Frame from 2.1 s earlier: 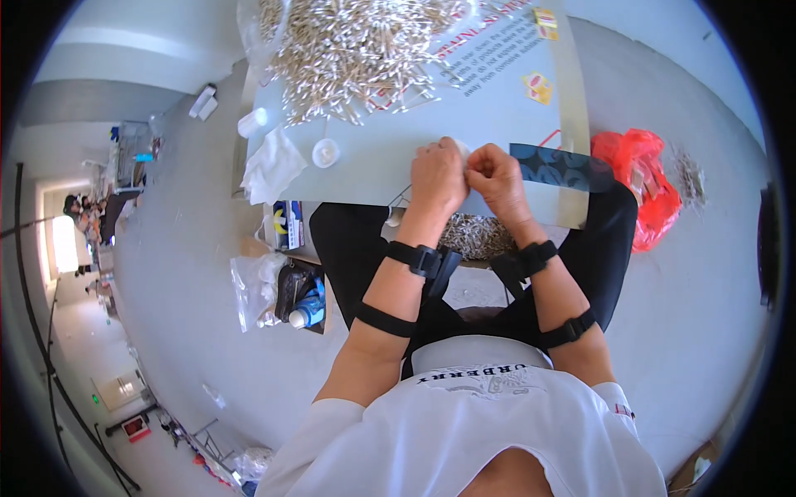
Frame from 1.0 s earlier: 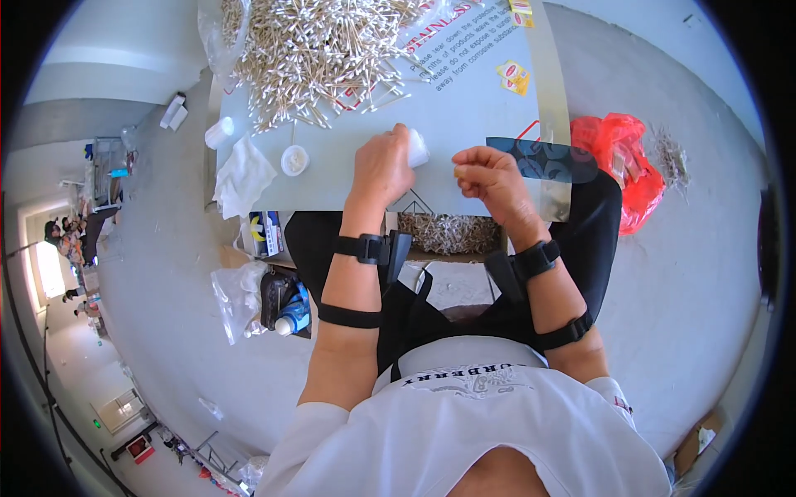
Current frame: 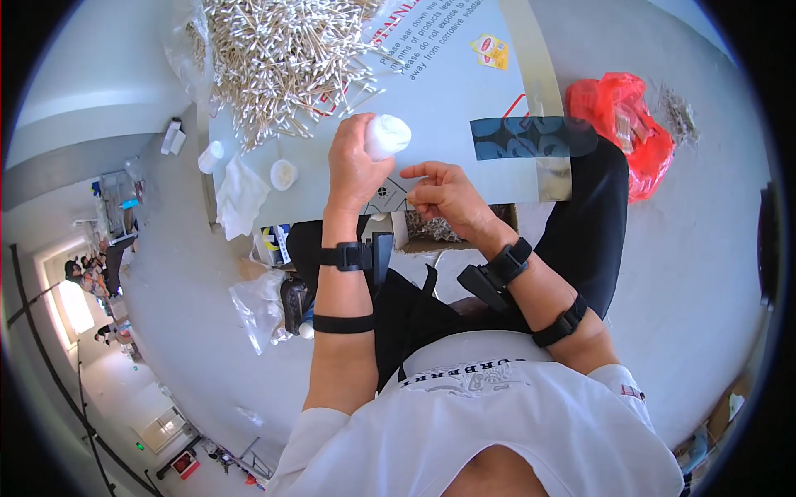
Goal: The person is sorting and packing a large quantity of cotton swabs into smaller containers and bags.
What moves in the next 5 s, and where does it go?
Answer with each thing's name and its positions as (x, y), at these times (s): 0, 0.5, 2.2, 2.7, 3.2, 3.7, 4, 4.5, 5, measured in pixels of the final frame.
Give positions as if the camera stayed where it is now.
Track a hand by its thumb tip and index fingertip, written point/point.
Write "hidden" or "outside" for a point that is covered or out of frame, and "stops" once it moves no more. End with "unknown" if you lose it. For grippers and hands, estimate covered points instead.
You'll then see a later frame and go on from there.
rolled bundle of small plastic bags: (387, 135) (397, 142) (485, 151) (531, 136) (586, 144) (554, 135) (561, 153) (542, 154) (488, 160)
left hand: (385, 150)/(375, 119) (404, 155)/(387, 128) (488, 183)/(475, 138) (510, 173)/(503, 124) (595, 189)/(608, 135) (585, 203)/(571, 77) (529, 199)/(597, 120) (528, 190)/(574, 117) (198, 170)/(195, 152)
right hand: (411, 196)/(404, 178) (463, 158)/(438, 105) (452, 187)/(453, 118) (509, 153)/(511, 114) (542, 140)/(541, 105) (542, 160)/(534, 107) (539, 168)/(527, 114) (520, 163)/(506, 118) (481, 177)/(468, 155)

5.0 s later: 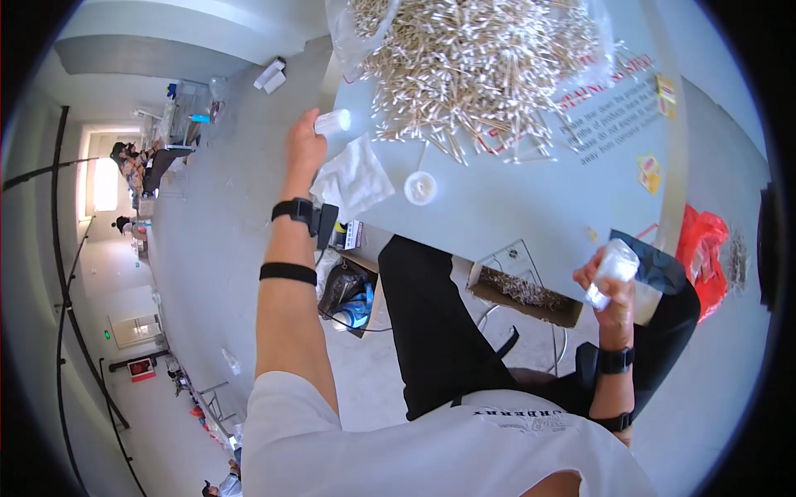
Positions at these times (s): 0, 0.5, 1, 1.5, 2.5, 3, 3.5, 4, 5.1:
rolled bundle of small plastic bags: (613, 271) (609, 259) (614, 273) (600, 264) (559, 291) (569, 293) (548, 263) (548, 252) (542, 259)
rolled bundle of small plastic bags: (332, 122) (328, 115) (336, 128) (357, 125) (363, 142) stops
thin yellowish rubber band: (592, 234) (592, 234) (592, 234) (592, 234) (592, 234) (592, 234) (582, 238) (572, 243) hidden
left hand: (314, 127)/(318, 108) (322, 107)/(324, 104) (326, 116)/(330, 109) (360, 127)/(355, 92) (555, 316)/(552, 286) (568, 312)/(567, 284) (556, 294)/(559, 264) (553, 285)/(559, 250) (549, 293)/(555, 256)
right hand: (603, 285)/(597, 256) (601, 272)/(596, 248) (606, 285)/(601, 254) (577, 279)/(586, 245) (541, 313)/(551, 250) (542, 324)/(560, 269) (583, 266)/(580, 244) (568, 248)/(569, 243) (605, 256)/(604, 272)

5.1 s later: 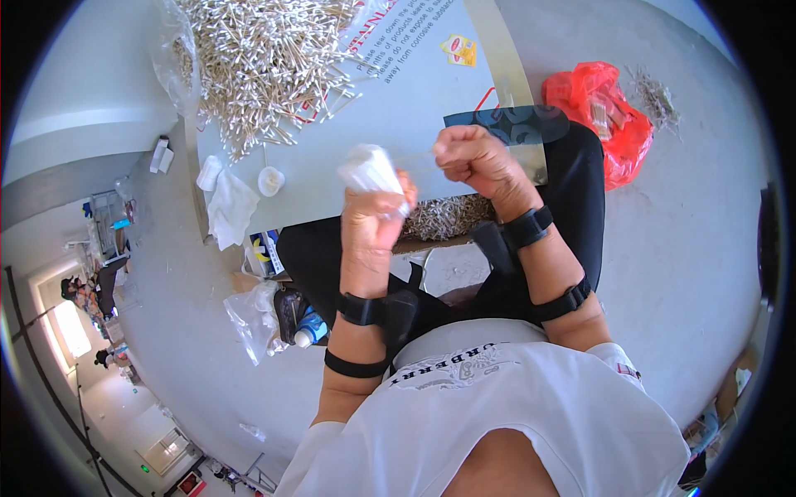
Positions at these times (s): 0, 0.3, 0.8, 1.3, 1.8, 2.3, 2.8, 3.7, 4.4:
rolled bundle of small plastic bags: (372, 178) (376, 172) (400, 162) (424, 175) (377, 162) (354, 163) (416, 178) (433, 165) (218, 174)
left hand: (394, 202)/(388, 169) (401, 196)/(391, 164) (386, 178)/(381, 172) (406, 185)/(407, 176) (398, 188)/(391, 163) (383, 168)/(364, 146) (420, 182)/(400, 166) (423, 197)/(411, 146) (214, 161)/(202, 149)
right hand: (439, 142)/(449, 156) (455, 125)/(450, 144) (412, 213)/(387, 200) (423, 122)/(406, 141) (436, 226)/(415, 223) (478, 143)/(413, 137) (417, 217)/(409, 148) (419, 183)/(421, 157) (442, 160)/(434, 153)

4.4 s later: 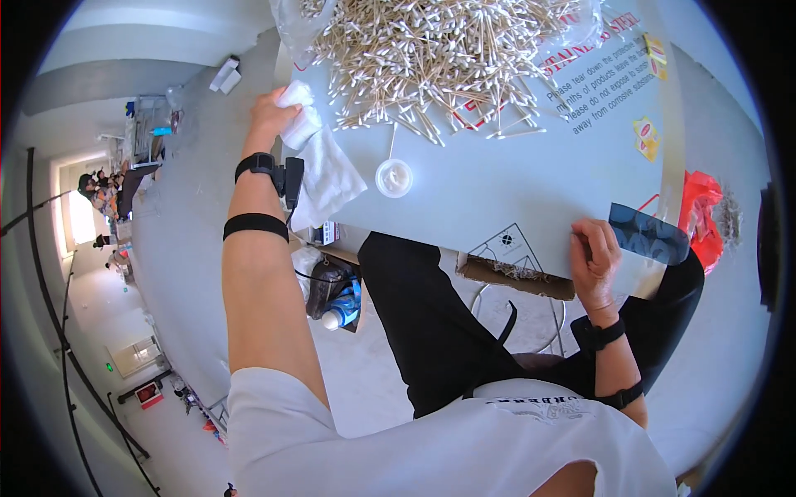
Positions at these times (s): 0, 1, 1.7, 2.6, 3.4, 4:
rolled bundle of small plastic bags: (298, 127) (266, 125) (552, 294) (561, 229) (569, 213) (582, 205)
rolled bundle of small plastic bags: (295, 96) (295, 96) (295, 96) (299, 98) (271, 173) (264, 189)
thin yellowish rubber band: hidden (265, 124) hidden (563, 229) hidden hidden
left hand: (300, 110)/(287, 90) (272, 119)/(264, 112) (546, 318)/(542, 273) (304, 117)/(291, 87) (283, 168)/(267, 156) (283, 187)/(258, 178)
right hand: (582, 237)/(582, 229) (577, 236)/(577, 231) (550, 304)/(547, 267) (560, 234)/(585, 205) (572, 215)/(587, 192) (587, 204)/(599, 186)

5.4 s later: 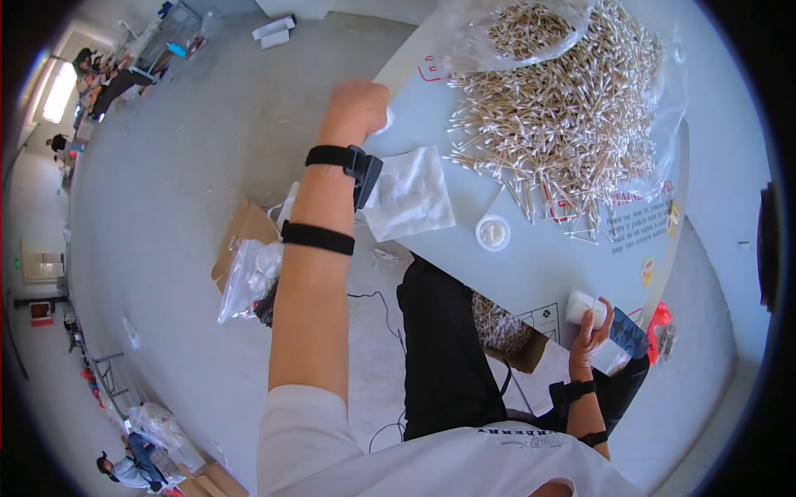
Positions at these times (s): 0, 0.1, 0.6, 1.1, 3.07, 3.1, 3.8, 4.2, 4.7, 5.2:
rolled bundle of small plastic bags: (586, 309) (584, 309) (582, 310) (583, 310) (568, 293) (574, 292) (567, 275) (568, 283) (568, 294) (568, 296)
rolled bundle of small plastic bags: (383, 119) (383, 119) (381, 115) (390, 97) (298, 135) (306, 148) (236, 486) outside outside (578, 495)
left hand: (370, 121)/(374, 107) (389, 122)/(385, 109) (382, 101)/(377, 77) (391, 111)/(377, 82) (334, 138)/(278, 109) (334, 151)/(274, 125) (248, 398)/(217, 409) (322, 446)/(255, 466) (508, 444)/(447, 461) (510, 425)/(483, 455)
right hand: (592, 311)/(601, 299) (589, 310)/(600, 298) (587, 310)/(597, 298) (587, 312)/(599, 299) (578, 296)/(588, 284) (579, 295)/(588, 284) (578, 276)/(590, 265) (573, 283)/(586, 272) (569, 298)/(583, 284) (568, 299)/(582, 285)

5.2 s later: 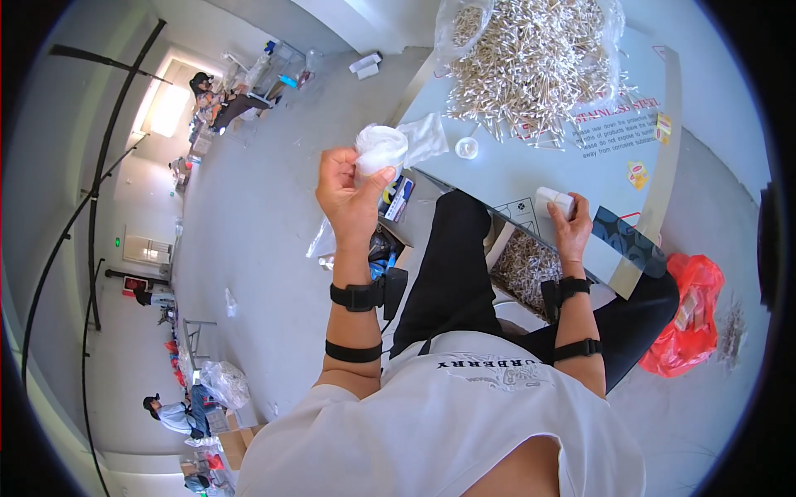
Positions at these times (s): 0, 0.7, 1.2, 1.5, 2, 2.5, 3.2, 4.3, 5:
rolled bundle of small plastic bags: (555, 204) (555, 203) (554, 203) (555, 205) (558, 205) (568, 204) (566, 208) (559, 216) (564, 217)
rolled bundle of small plastic bags: (379, 153) (391, 155) (394, 152) (391, 150) (379, 156) (343, 195) (342, 181) (412, 92) (435, 98)
left hand: (392, 169)/(358, 157) (395, 174)/(380, 152) (400, 173)/(382, 141) (397, 171)/(381, 142) (392, 173)/(356, 142) (365, 191)/(355, 181) (350, 183)/(345, 174) (400, 111)/(403, 92) (570, 240)/(569, 183)

